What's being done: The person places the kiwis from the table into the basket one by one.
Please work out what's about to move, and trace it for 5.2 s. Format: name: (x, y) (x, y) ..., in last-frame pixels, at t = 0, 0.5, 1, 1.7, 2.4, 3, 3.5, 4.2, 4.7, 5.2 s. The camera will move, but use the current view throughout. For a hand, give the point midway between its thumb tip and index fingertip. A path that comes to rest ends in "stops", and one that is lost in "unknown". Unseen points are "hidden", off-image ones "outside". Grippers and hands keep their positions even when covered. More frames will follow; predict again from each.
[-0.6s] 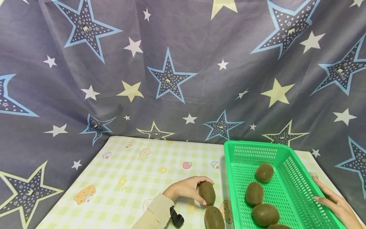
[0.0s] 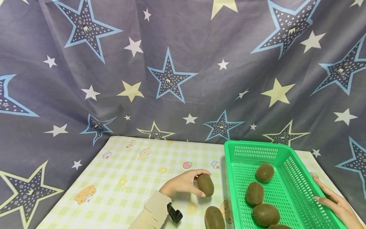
brown kiwi: (205, 184) (206, 177) (214, 174) (232, 175) (245, 179) (248, 203) stops
left hand: (203, 183) (205, 175) (212, 171) (230, 172) (243, 174) (239, 172) (227, 176) (215, 193) (214, 210) (212, 216)

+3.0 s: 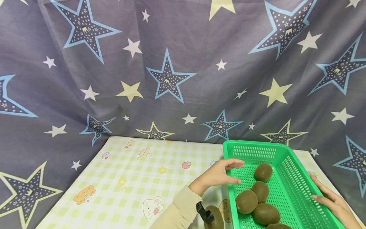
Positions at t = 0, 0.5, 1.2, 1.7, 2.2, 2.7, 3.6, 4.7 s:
brown kiwi: (214, 218) (214, 218) (214, 218) (214, 218) (214, 219) (212, 219) (211, 214) (218, 192)
left hand: (237, 171) (225, 176) (214, 192) (213, 210) (211, 215) (207, 217) (204, 211) (212, 190)

